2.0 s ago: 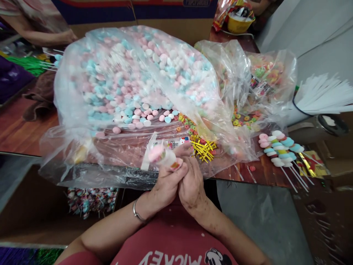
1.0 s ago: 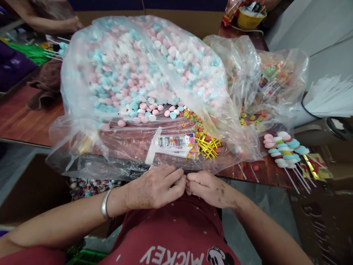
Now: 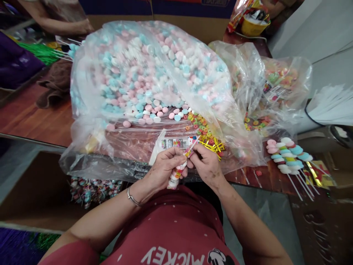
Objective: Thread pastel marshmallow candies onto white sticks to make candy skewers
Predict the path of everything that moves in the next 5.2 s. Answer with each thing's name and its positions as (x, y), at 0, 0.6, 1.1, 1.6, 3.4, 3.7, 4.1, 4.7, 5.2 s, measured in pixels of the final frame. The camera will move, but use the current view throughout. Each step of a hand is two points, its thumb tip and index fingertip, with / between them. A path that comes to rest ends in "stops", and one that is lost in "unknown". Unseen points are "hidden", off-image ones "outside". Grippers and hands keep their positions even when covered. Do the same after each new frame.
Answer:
wrapped marshmallow skewer with pink tip: (178, 170) (180, 165) (165, 191) (191, 147) hidden hidden hidden hidden hidden
clear printed candy wrapper: hidden hidden hidden hidden (177, 143) (183, 145) (185, 145) (183, 154) (189, 168)
gold twist tie: (188, 154) hidden hidden (197, 151) hidden hidden hidden hidden hidden
left hand: (189, 158)/(182, 159) (189, 163)/(185, 162) (182, 200)/(184, 200) (199, 163)/(200, 161) unknown
right hand: (190, 152)/(188, 158) (188, 166)/(185, 165) (187, 193)/(188, 195) (200, 145)/(196, 147) (191, 135)/(191, 140) (190, 140)/(186, 141) (194, 146)/(191, 144) (197, 157)/(193, 163) (204, 166)/(200, 173)

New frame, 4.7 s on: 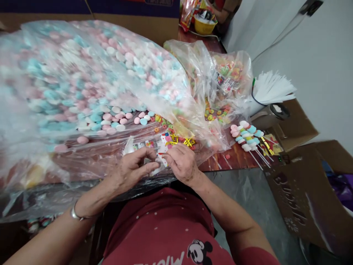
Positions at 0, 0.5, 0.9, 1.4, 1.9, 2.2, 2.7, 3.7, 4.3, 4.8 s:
marshmallow skewer with white tip: (252, 130) (252, 130) (252, 130) (252, 130) (252, 130) (252, 130) (252, 130) (253, 131) (252, 138) (188, 154)
clear printed candy wrapper: (154, 155) (163, 168) (161, 167) (158, 167) (155, 166) (156, 165) (157, 165) (153, 166) stops
left hand: (156, 161)/(153, 163) (163, 168)/(161, 173) (162, 167)/(163, 172) (164, 168)/(162, 174) (160, 168)/(158, 173) (160, 168)/(159, 171) (163, 166)/(161, 171) (161, 167)/(158, 171) (158, 163)/(158, 168) (153, 163)/(154, 169)
right hand: (163, 156)/(164, 162) (172, 162)/(171, 170) (228, 154)/(224, 152) (238, 142)/(236, 142) (216, 140)/(210, 140) (223, 146)/(217, 138) (230, 139)/(224, 139) (266, 138)/(261, 138) (264, 153)/(259, 148) (212, 158)/(205, 154)

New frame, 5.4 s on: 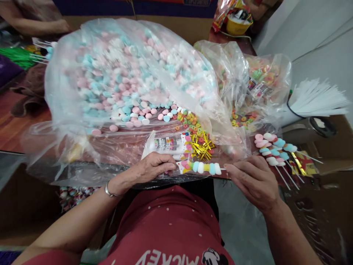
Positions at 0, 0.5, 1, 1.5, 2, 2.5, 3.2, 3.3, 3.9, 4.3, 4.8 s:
marshmallow skewer with white tip: (201, 168) (197, 170) (193, 173) (196, 167) (184, 170) (189, 151) (174, 148) (174, 146) (170, 149) (170, 149) (172, 147)
clear printed candy wrapper: (174, 168) (177, 172) (174, 174) (178, 165) (178, 169) (179, 142) (170, 137) (169, 136) (159, 137) (164, 139) (165, 138)
left hand: (176, 166)/(172, 175) (180, 178)/(179, 180) (178, 178)/(178, 181) (181, 170)/(191, 161) (185, 177)/(193, 172) (170, 165)/(169, 165) (185, 138)/(183, 138) (185, 137)/(183, 139) (165, 123)/(162, 132) (177, 130)/(170, 136) (160, 120)/(164, 125)
right hand: (229, 170)/(223, 168) (224, 170)/(217, 171) (219, 169)/(216, 175) (222, 172)/(222, 183) (203, 173)/(203, 182) (207, 168)/(203, 173) (182, 167)/(180, 177) (182, 165)/(180, 173) (188, 168)/(183, 174) (182, 167)/(179, 173) (184, 165)/(183, 171)

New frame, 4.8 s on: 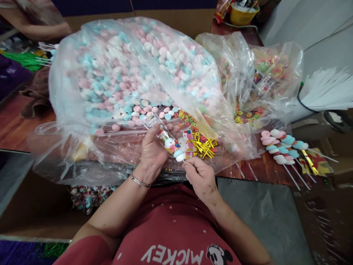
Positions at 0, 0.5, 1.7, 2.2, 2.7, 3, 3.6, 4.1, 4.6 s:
marshmallow skewer with white tip: (173, 146) (172, 145) (167, 129) (198, 143) (173, 171) (171, 170) (168, 169) (165, 168) (181, 172)
clear printed candy wrapper: (165, 137) (169, 142) (167, 129) (198, 145) (173, 171) (171, 170) (168, 168) (166, 167) (182, 171)
left hand: (160, 119)/(164, 123) (176, 126)/(175, 133) (186, 143)/(189, 153) (199, 172)/(202, 165) (179, 180)/(191, 164) (183, 178)/(184, 182) (181, 173)/(186, 173) (176, 155)/(173, 157) (191, 158)/(187, 159)
right hand: (185, 164)/(184, 171) (184, 160)/(181, 164) (190, 166)/(185, 161) (194, 158)/(188, 157) (182, 171)/(180, 173) (190, 174)/(187, 180) (191, 168)/(195, 177) (193, 140)/(190, 142) (201, 147)/(199, 144)

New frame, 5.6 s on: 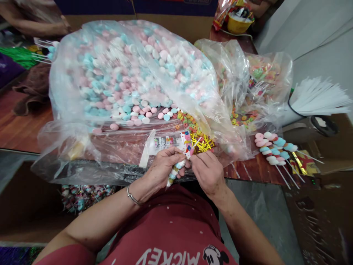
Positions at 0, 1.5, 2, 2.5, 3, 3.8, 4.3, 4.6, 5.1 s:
marshmallow skewer with white tip: (176, 169) (181, 132) (141, 148) hidden hidden hidden hidden hidden hidden
clear printed candy wrapper: (177, 169) (181, 132) (141, 148) hidden hidden hidden hidden hidden hidden
clear printed candy wrapper: hidden hidden (169, 142) (169, 142) (169, 142) (170, 140) (173, 138) (174, 136) (182, 143)
gold twist tie: (188, 155) (180, 153) (139, 184) hidden hidden hidden hidden hidden hidden
left hand: (188, 156)/(183, 156) (168, 140)/(183, 146) (143, 156)/(151, 155) unknown
right hand: (194, 161)/(187, 161) (183, 149)/(180, 153) (149, 172)/(142, 175) (179, 137)/(178, 140) (180, 135)/(178, 137) (179, 132)/(175, 131) (181, 134)/(178, 137) (178, 136)/(177, 136) (194, 147)/(195, 157)

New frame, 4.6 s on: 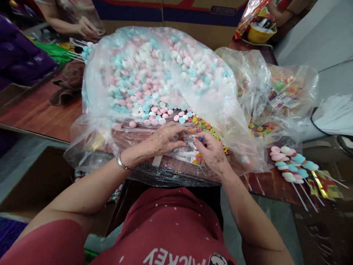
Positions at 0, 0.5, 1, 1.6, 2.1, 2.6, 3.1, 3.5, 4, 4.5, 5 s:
marshmallow skewer with pink tip: (287, 164) (287, 164) (287, 164) (298, 169) (228, 165) (219, 174) (212, 171) (201, 173) (198, 156) (187, 159) (188, 148)
clear printed candy wrapper: (188, 141) (196, 149) (201, 171) (191, 162) (185, 162) (188, 166) (186, 165) (183, 170) (182, 141) (171, 139) (184, 145)
left hand: (186, 143)/(189, 135) (199, 155)/(192, 163) (209, 170)/(206, 174) (196, 162)/(191, 168) (189, 162)/(185, 166) (190, 164)/(182, 172) (189, 164)/(186, 169) (193, 178)/(203, 174) (194, 172)/(196, 171) (184, 130)/(181, 129) (203, 149)/(197, 145)
right hand: (194, 141)/(193, 141) (211, 155)/(211, 165) (259, 175)/(248, 173) (309, 195)/(305, 189) (262, 181)/(256, 174) (255, 185)/(247, 180) (242, 179)/(234, 176) (229, 181)/(223, 184) (216, 178)/(211, 181) (201, 181)/(196, 184) (197, 170)/(194, 175)

